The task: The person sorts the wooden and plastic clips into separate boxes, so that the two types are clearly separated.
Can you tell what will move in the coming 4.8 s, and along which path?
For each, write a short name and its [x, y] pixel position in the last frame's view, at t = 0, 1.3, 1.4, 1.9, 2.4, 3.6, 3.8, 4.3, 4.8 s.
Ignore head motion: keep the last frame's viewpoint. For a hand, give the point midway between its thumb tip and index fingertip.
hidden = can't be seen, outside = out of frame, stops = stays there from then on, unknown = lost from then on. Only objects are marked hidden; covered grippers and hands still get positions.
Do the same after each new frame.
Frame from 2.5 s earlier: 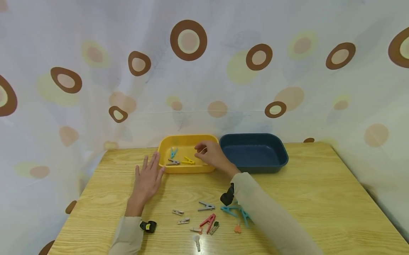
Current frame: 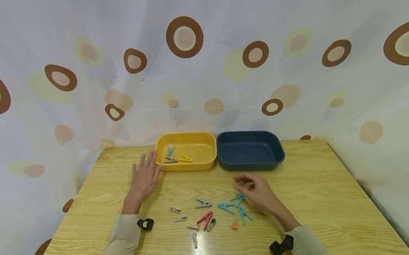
light blue plastic clip: [238, 199] [238, 199] [238, 199] [239, 198] [239, 196] [236, 188] [234, 187] [231, 186] [224, 180]
right hand: [238, 181] [241, 194] [242, 195] [242, 196] [242, 193] [240, 185] [238, 184] [235, 184] [230, 177]

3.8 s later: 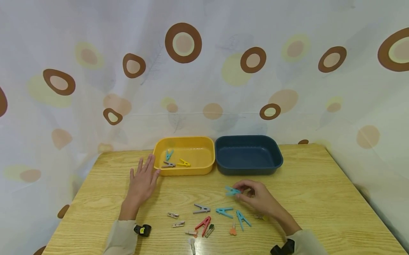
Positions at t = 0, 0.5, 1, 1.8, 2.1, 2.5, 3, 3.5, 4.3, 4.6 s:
light blue plastic clip: [233, 192] [230, 191] [222, 185] [210, 165] [208, 161] [204, 158] [200, 158] stops
right hand: [237, 189] [234, 189] [228, 182] [217, 165] [214, 160] [210, 158] [206, 157] stops

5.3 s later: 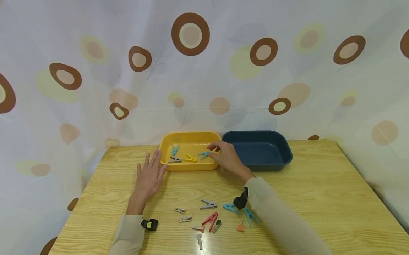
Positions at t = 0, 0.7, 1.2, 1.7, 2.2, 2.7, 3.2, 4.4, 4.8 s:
light blue plastic clip: [230, 208] [230, 208] [230, 208] [230, 208] [230, 208] [230, 208] [230, 208] [230, 201] [225, 191]
right hand: [213, 151] [218, 155] [223, 164] [229, 175] [234, 188] [234, 198] [235, 203] [236, 198] [230, 189]

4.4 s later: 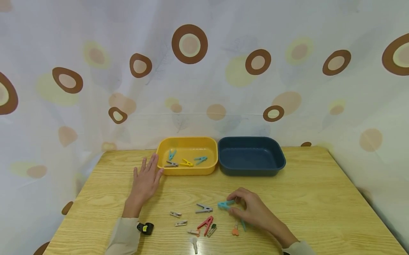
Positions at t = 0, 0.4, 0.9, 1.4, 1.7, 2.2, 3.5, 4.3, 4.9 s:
light blue plastic clip: [226, 205] [220, 195] [212, 183] [203, 171] [198, 168] [192, 162] [181, 154] [178, 154] [180, 159]
right hand: [231, 202] [225, 193] [219, 182] [211, 171] [207, 168] [200, 161] [189, 154] [186, 154] [189, 152]

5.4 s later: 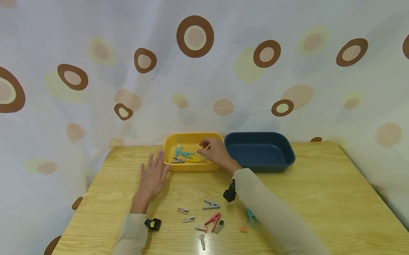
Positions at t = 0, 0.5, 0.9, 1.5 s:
right hand: [204, 148] [209, 150] [215, 153] [221, 163]

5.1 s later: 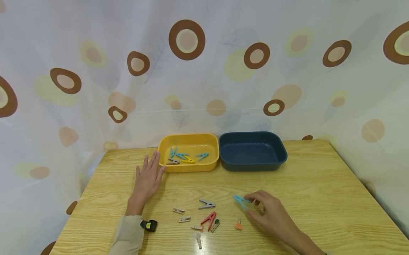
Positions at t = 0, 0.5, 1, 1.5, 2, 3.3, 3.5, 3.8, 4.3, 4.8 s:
light blue plastic clip: [241, 202] [235, 193] [227, 186] [220, 178] [212, 169] [193, 152] [191, 151] [190, 148] [187, 146] [185, 144]
right hand: [247, 202] [243, 193] [237, 184] [231, 177] [223, 169] [204, 151] [202, 149] [200, 147] [197, 145] [194, 144]

